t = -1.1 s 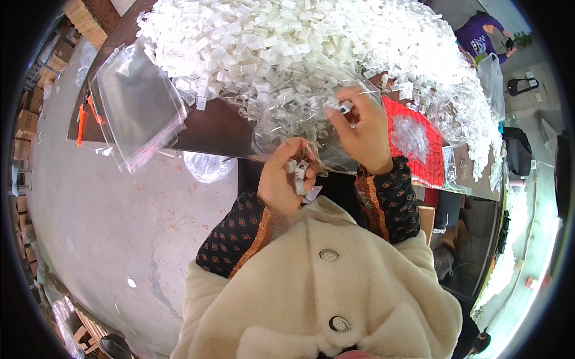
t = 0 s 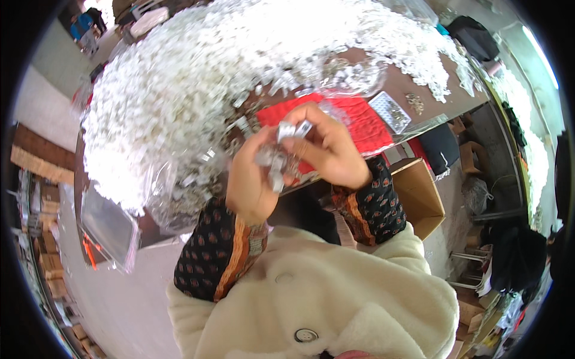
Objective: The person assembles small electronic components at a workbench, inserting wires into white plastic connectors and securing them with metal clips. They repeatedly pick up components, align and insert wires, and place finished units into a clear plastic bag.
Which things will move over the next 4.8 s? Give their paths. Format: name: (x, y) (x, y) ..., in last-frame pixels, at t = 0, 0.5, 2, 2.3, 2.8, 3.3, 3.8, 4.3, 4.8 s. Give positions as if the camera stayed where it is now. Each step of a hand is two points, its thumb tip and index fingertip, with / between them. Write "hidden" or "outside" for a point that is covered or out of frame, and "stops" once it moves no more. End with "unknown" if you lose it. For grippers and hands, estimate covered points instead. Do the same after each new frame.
bunch of white wired connectors: (275, 163) (344, 65) hidden hidden hidden hidden hidden hidden hidden
bunch of white wired connectors: hidden hidden (203, 208) (206, 206) (216, 239) (215, 238) (219, 233) (302, 119) hidden
left hand: (260, 132)/(278, 134) (334, 43)/(327, 43) (186, 192)/(197, 174) (185, 197)/(192, 180) (196, 228)/(210, 215) (195, 225)/(207, 214) (196, 220)/(214, 207) (301, 112)/(300, 89) (332, 106)/(328, 88)
right hand: (288, 145)/(291, 132) (360, 56)/(362, 51) (208, 202)/(183, 197) (210, 175)/(189, 171) (211, 175)/(206, 164) (196, 175)/(191, 166) (203, 209)/(199, 199) (342, 147)/(350, 122) (368, 148)/(369, 137)

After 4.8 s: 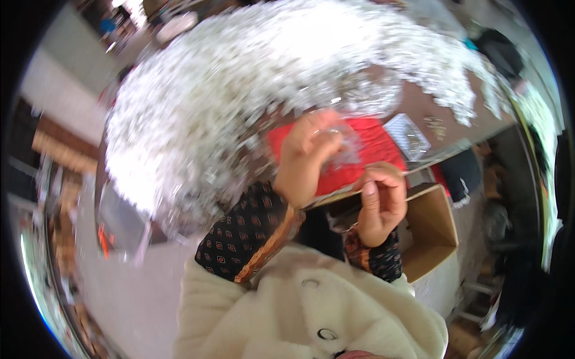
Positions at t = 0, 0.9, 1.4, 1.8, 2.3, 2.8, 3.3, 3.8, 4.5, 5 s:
bunch of white wired connectors: hidden hidden (198, 208) (212, 218) (200, 246) (216, 239) (287, 163) hidden hidden hidden
left hand: (331, 137)/(331, 115) (226, 247)/(226, 240) (186, 213)/(205, 199) (195, 214)/(204, 201) (186, 236)/(196, 234) (195, 225)/(212, 216) (258, 149)/(286, 137) (324, 148)/(329, 135) (211, 230)/(219, 219) (195, 206)/(210, 190)
right hand: (365, 184)/(367, 173) (221, 216)/(204, 205) (203, 215)/(194, 199) (213, 197)/(201, 191) (204, 212)/(197, 211) (217, 219)/(208, 212) (359, 178)/(344, 161) (380, 179)/(369, 168) (224, 198)/(214, 186) (212, 220)/(198, 206)

